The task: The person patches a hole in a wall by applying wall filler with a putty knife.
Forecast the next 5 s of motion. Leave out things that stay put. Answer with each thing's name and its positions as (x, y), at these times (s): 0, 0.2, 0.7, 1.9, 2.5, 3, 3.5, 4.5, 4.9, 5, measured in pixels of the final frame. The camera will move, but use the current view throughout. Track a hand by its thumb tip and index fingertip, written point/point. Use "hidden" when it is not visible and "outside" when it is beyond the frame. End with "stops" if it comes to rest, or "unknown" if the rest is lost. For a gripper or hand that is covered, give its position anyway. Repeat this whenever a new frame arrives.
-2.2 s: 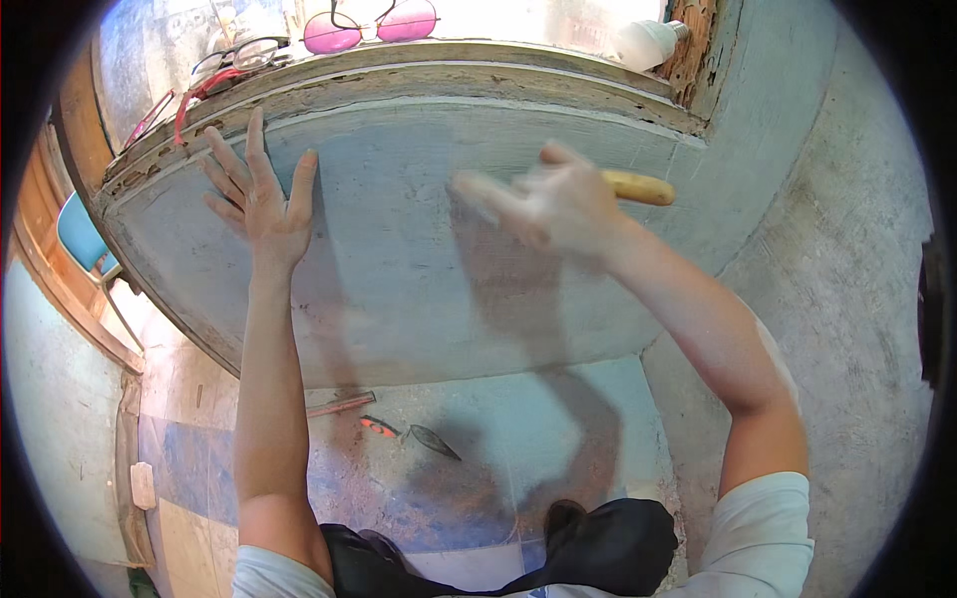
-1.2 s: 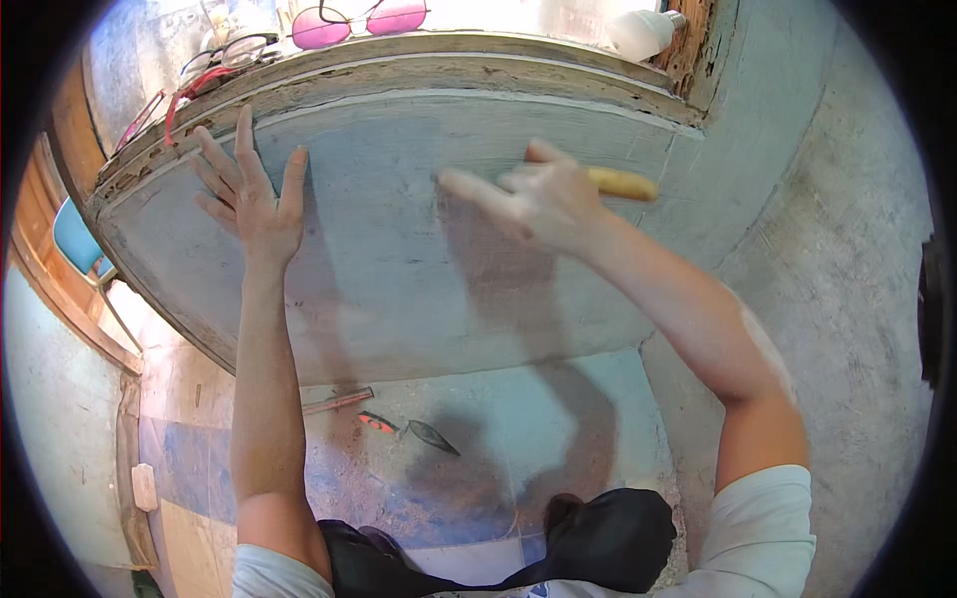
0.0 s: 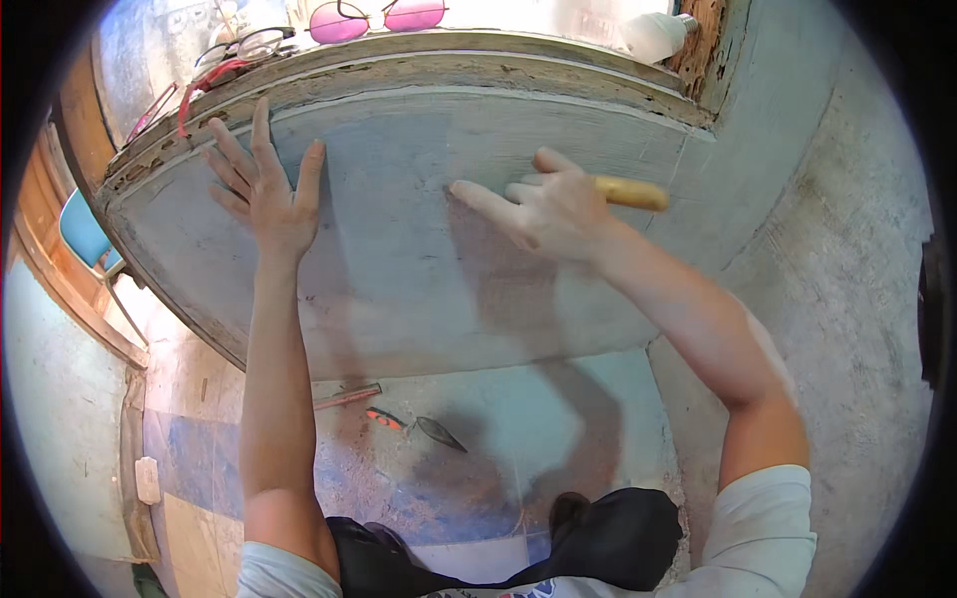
pointed trowel with yellow wooden handle: (568, 187) (574, 147) (568, 182) (573, 158) (579, 156) (571, 313) (574, 413) (547, 377) (543, 342) (545, 296)
right hand: (508, 195)/(454, 171) (503, 164)/(460, 132) (491, 188)/(450, 168) (508, 180)/(452, 168) (520, 190)/(468, 181) (521, 329)/(494, 299) (556, 422)/(527, 375) (536, 360)/(511, 374) (533, 331)/(529, 313) (530, 299)/(522, 267)

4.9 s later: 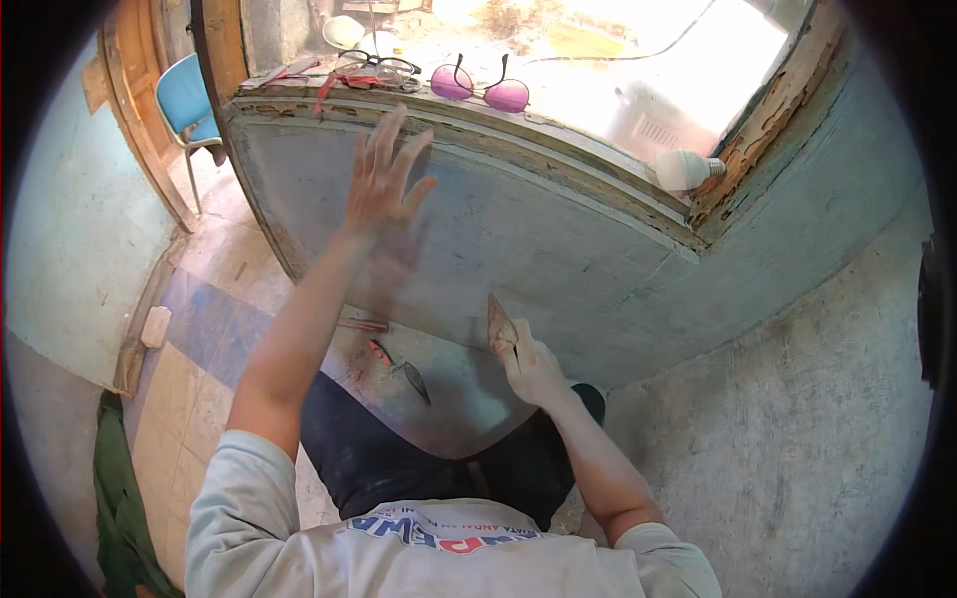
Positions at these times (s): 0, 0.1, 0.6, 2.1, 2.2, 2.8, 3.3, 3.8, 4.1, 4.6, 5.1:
pointed trowel with yellow wooden handle: (511, 347) (523, 319) (557, 229) (556, 264) (562, 261) (553, 266) (561, 247) (561, 236) (564, 229) (549, 256) (553, 252)
left hand: (437, 185)/(431, 145) (439, 169)/(434, 123) (445, 167)/(437, 119) stops
right hand: (507, 337)/(512, 324) (512, 316)/(518, 293) (538, 220)/(522, 179) (528, 257)/(497, 223) (529, 254)/(498, 219) (522, 259)/(496, 226) (529, 237)/(500, 200) (524, 232)/(501, 192) (530, 224)/(501, 185) (519, 242)/(492, 208) (519, 246)/(487, 213)

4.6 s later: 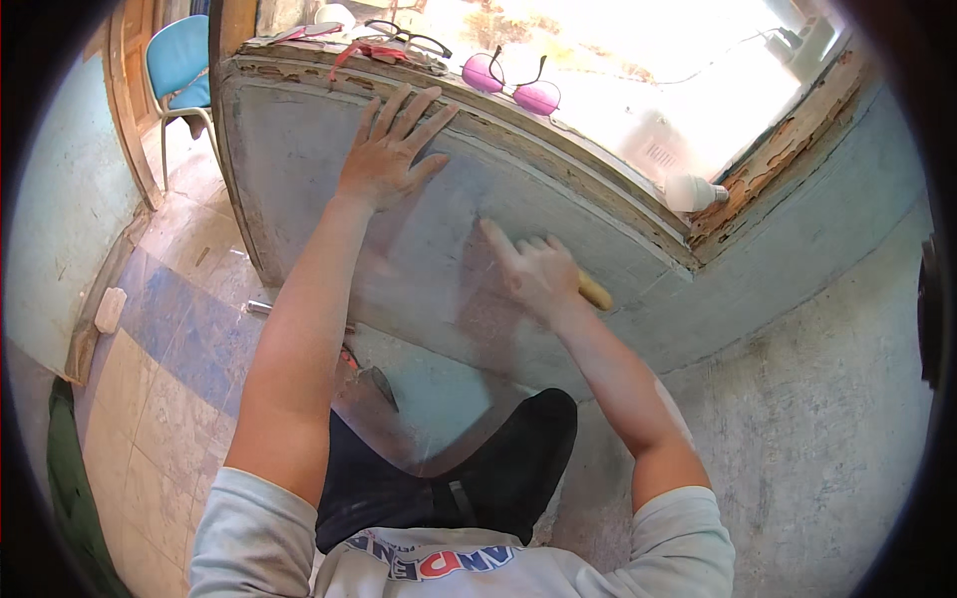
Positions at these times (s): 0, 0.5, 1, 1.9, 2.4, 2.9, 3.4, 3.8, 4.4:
pointed trowel with yellow wooden handle: (547, 263) (550, 260) (558, 235) (542, 264) (560, 233) (539, 262) (537, 252) (548, 238) (534, 264)
left hand: (447, 158)/(456, 108) (440, 160)/(452, 113) (434, 163)/(448, 122) (436, 200)/(436, 127) stops
right hand: (516, 247)/(493, 210) (515, 251)/(486, 214) (520, 233)/(499, 193) (507, 253)/(482, 217) (515, 222)/(493, 180) (500, 242)/(478, 206) (495, 234)/(472, 199) (505, 221)/(484, 183) (496, 249)/(470, 216)

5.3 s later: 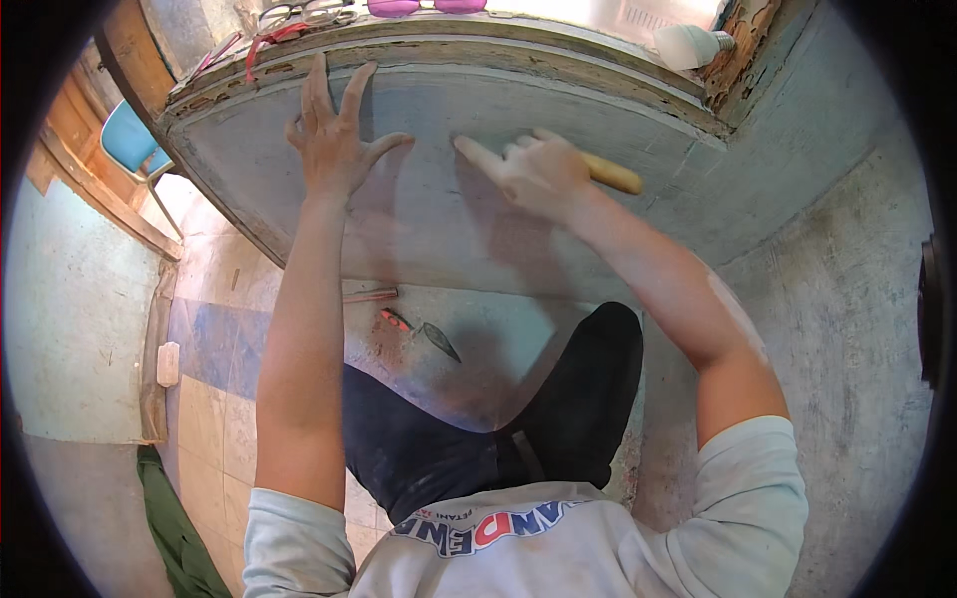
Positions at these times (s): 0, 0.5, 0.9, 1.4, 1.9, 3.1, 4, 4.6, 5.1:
pointed trowel with yellow wooden handle: (552, 160) (549, 146) (538, 148) (542, 130) (533, 167) (533, 157) (529, 146) (532, 133) (528, 153)
right hand: (501, 156)/(456, 133) (498, 149)/(454, 128) (486, 154)/(448, 132) (486, 136)/(444, 110) (480, 165)/(444, 140) (474, 151)/(482, 153) (477, 140)/(482, 143) (466, 131)/(474, 133) (470, 144)/(481, 146)

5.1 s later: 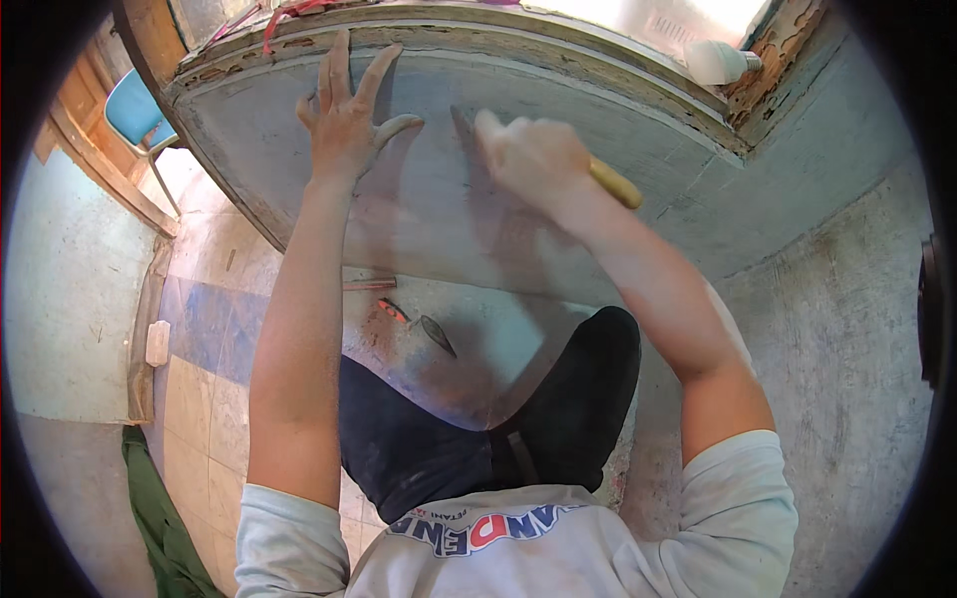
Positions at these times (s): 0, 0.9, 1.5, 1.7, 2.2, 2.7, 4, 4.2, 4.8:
pointed trowel with yellow wooden handle: (550, 152) (561, 136) (557, 151) (563, 157) (558, 147) (528, 286) (505, 337) (510, 339) (502, 335)
left hand: (418, 119)/(401, 50) (412, 120)/(394, 54) (418, 119)/(401, 52) (420, 118)/(403, 50) (414, 119)/(397, 52) (423, 109)/(383, 54) (468, 237)/(452, 235) (501, 297)/(500, 301) (470, 291)/(494, 281)
right hand: (493, 138)/(503, 140) (500, 129)/(507, 132) (505, 135)/(513, 139) (511, 140)/(517, 144) (509, 135)/(513, 136) (517, 272)/(520, 271) (505, 305)/(507, 292) (500, 307)/(502, 284) (501, 317)/(476, 324)

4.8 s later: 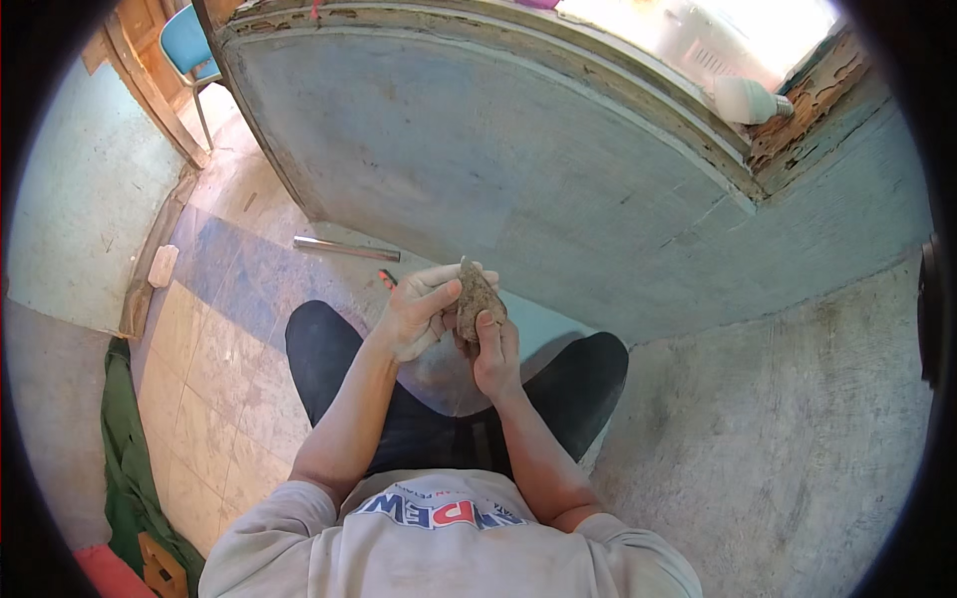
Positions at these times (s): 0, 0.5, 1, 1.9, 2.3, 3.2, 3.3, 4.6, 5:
pointed trowel with yellow wooden handle: (478, 326) (474, 321) (490, 311) (478, 265) (480, 189) (474, 172) (466, 169) (422, 154) (453, 146)
left hand: (453, 275)/(482, 273) (444, 282)/(471, 264) (466, 280)/(477, 252) (438, 162)/(439, 138) (429, 48)/(386, 3) (430, 54)/(396, 5) (423, 56)/(392, 9) (412, 65)/(391, 18) (410, 64)/(386, 15)
right hand: (482, 309)/(458, 311) (474, 315)/(464, 312) (487, 314)/(477, 305) (490, 282)/(479, 281) (476, 206)/(475, 206) (481, 188)/(487, 185) (469, 179)/(476, 180) (426, 162)/(432, 173) (450, 156)/(458, 168)

